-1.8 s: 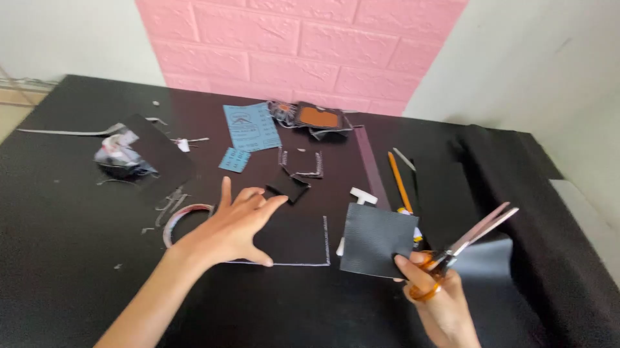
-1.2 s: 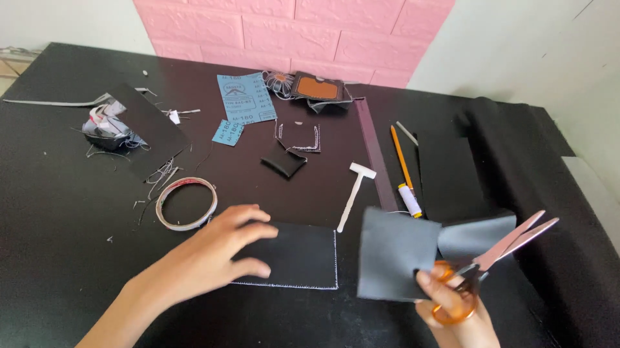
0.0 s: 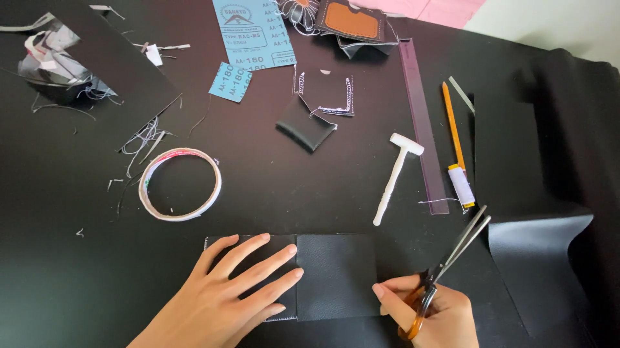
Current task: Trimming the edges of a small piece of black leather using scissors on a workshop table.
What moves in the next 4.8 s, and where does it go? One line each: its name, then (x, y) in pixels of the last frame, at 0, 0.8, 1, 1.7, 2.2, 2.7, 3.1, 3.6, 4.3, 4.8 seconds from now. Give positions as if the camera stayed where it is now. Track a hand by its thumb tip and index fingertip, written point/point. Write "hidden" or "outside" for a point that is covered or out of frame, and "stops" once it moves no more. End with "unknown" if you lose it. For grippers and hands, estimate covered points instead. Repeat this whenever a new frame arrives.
small black leather square: (336, 276) (334, 275) (335, 275) (335, 278) (336, 278) (349, 269) (293, 249) (94, 203) (92, 228) (106, 228)
orange-handled scissors: (436, 274) (414, 273) (416, 275) (409, 279) (453, 269) (503, 288) (466, 268) (197, 238) (214, 255) (229, 243)
left hand: (283, 306)/(296, 274) (279, 306)/(296, 274) (279, 306)/(296, 273) (283, 305)/(295, 275) (286, 296)/(295, 270) (327, 276)/(316, 239) (250, 205)/(245, 201) (114, 194)/(35, 150) (115, 221)/(48, 161) (126, 222)/(68, 167)
right hand: (379, 291)/(377, 294) (371, 289)/(375, 287) (373, 289)/(375, 287) (371, 289)/(385, 305) (406, 278)/(395, 254) (448, 301)/(427, 267) (447, 300)/(387, 278) (192, 314)/(201, 290) (203, 309)/(214, 306) (219, 284)/(232, 299)

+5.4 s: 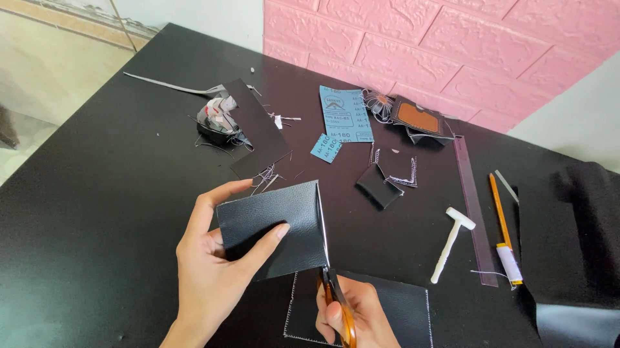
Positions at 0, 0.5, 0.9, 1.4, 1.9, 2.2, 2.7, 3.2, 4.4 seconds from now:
small black leather square: (272, 230) (268, 229) (265, 228) (266, 226) (263, 226) (263, 227) (252, 217) stops
left hand: (282, 230)/(251, 186) (278, 229)/(245, 185) (276, 227)/(242, 184) (275, 227)/(242, 181) (275, 224)/(242, 178) (274, 228)/(239, 180) (261, 216)/(236, 180) (266, 218)/(239, 178) (261, 216)/(236, 176)
right hand: (323, 296)/(324, 321) (335, 303)/(321, 325) (329, 301)/(324, 325) (334, 301)/(325, 329) (329, 307)/(332, 330) (344, 303)/(315, 330) (332, 302)/(321, 331) (328, 305)/(325, 328) (326, 299)/(337, 328)

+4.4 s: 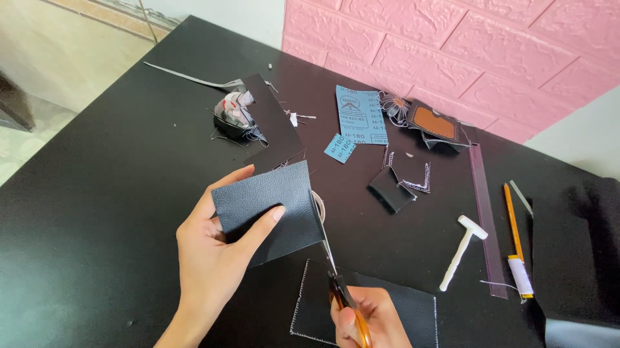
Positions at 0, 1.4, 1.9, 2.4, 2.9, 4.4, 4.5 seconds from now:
small black leather square: (268, 214) (275, 219) (283, 227) (287, 233) (289, 235) (270, 198) (279, 199)
orange-handled scissors: (333, 274) (335, 269) (337, 270) (337, 267) (338, 271) (336, 207) (350, 208)
left hand: (276, 212)/(254, 170) (285, 219)/(261, 173) (294, 226)/(274, 180) (298, 232)/(278, 180) (301, 234)/(293, 190) (266, 200)/(279, 195) (278, 205)/(295, 205)
right hand: (335, 299)/(344, 328) (335, 301)/(343, 321) (339, 296)/(346, 321) (340, 297)/(354, 324) (338, 293)/(349, 321) (317, 225)/(324, 275) (317, 225)/(314, 225)

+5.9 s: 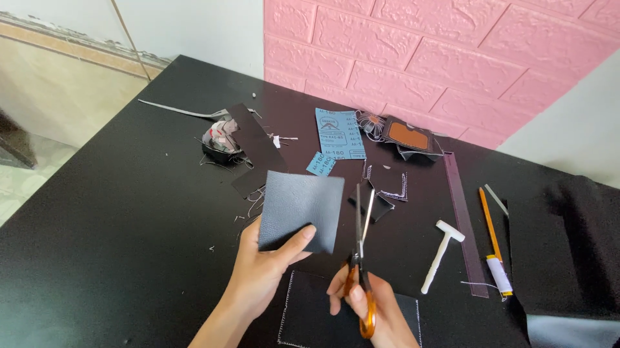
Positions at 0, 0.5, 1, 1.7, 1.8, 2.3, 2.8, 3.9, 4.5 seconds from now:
small black leather square: (301, 213) (292, 267) (294, 267) (261, 249) (256, 247) (267, 215) (302, 226) (277, 213) (280, 215)
orange-handled scissors: (359, 251) (341, 264) (337, 269) (308, 253) (302, 249) (326, 222) (379, 224) (322, 272) (325, 271)
left hand: (309, 230)/(306, 216) (304, 239)/(305, 251) (305, 238)/(303, 255) (269, 221)/(278, 227) (263, 219)/(270, 226) (268, 210)/(267, 200) (313, 245)/(308, 229) (307, 238)/(294, 217) (308, 241)/(297, 218)
right hand: (351, 279)/(326, 295) (354, 301)/(326, 315) (340, 297)/(330, 327) (301, 271)/(307, 306) (298, 267)/(302, 303) (309, 241)/(293, 264) (347, 235)/(333, 247) (327, 298)/(300, 323) (331, 298)/(301, 322)

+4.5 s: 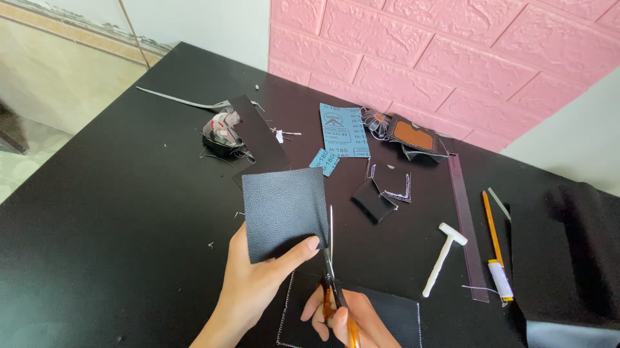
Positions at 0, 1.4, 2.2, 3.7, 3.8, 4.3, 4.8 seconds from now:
small black leather square: (286, 214) (284, 212) (392, 328) (387, 332) (387, 333) (383, 334) (385, 325)
orange-handled scissors: (329, 272) (333, 270) (440, 310) (434, 315) (433, 314) (428, 317) (438, 308)
left hand: (315, 241)/(302, 217) (311, 237)/(299, 227) (348, 345)/(348, 320) (349, 345)/(356, 325) outside/(354, 329) outside/(370, 316) (366, 334)/(371, 296)
right hand: (337, 301)/(303, 323) (340, 299)/(309, 320) (410, 330)/outside (412, 340)/outside (410, 341)/outside (408, 345)/(422, 347) (416, 338)/(426, 344)

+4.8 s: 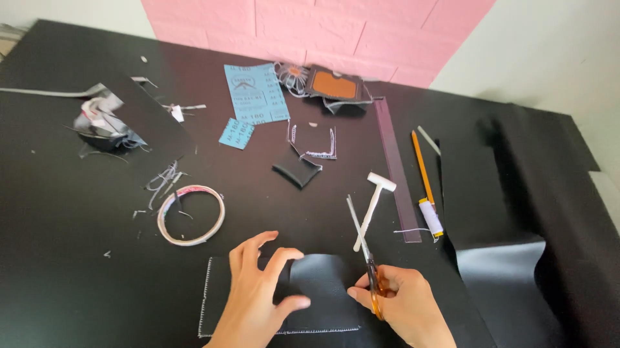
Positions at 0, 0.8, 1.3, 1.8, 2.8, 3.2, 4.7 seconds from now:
small black leather square: (320, 288) (207, 206) (160, 212) (158, 220) (166, 217) (165, 216) (161, 215)
orange-handled scissors: (369, 259) (304, 215) (305, 235) (276, 260) (268, 258) (270, 257) (273, 260)
left hand: (303, 300)/(302, 263) (213, 198)/(225, 191) (171, 224)/(184, 200) (167, 235)/(188, 200) (177, 231)/(196, 199) (175, 230)/(196, 197) (170, 228)/(186, 194)
right hand: (350, 293)/(360, 296) (278, 242)/(253, 242) (291, 262)/(292, 274) (266, 295)/(272, 307) (264, 290)/(268, 309) (266, 286)/(271, 308) (265, 297)/(283, 307)

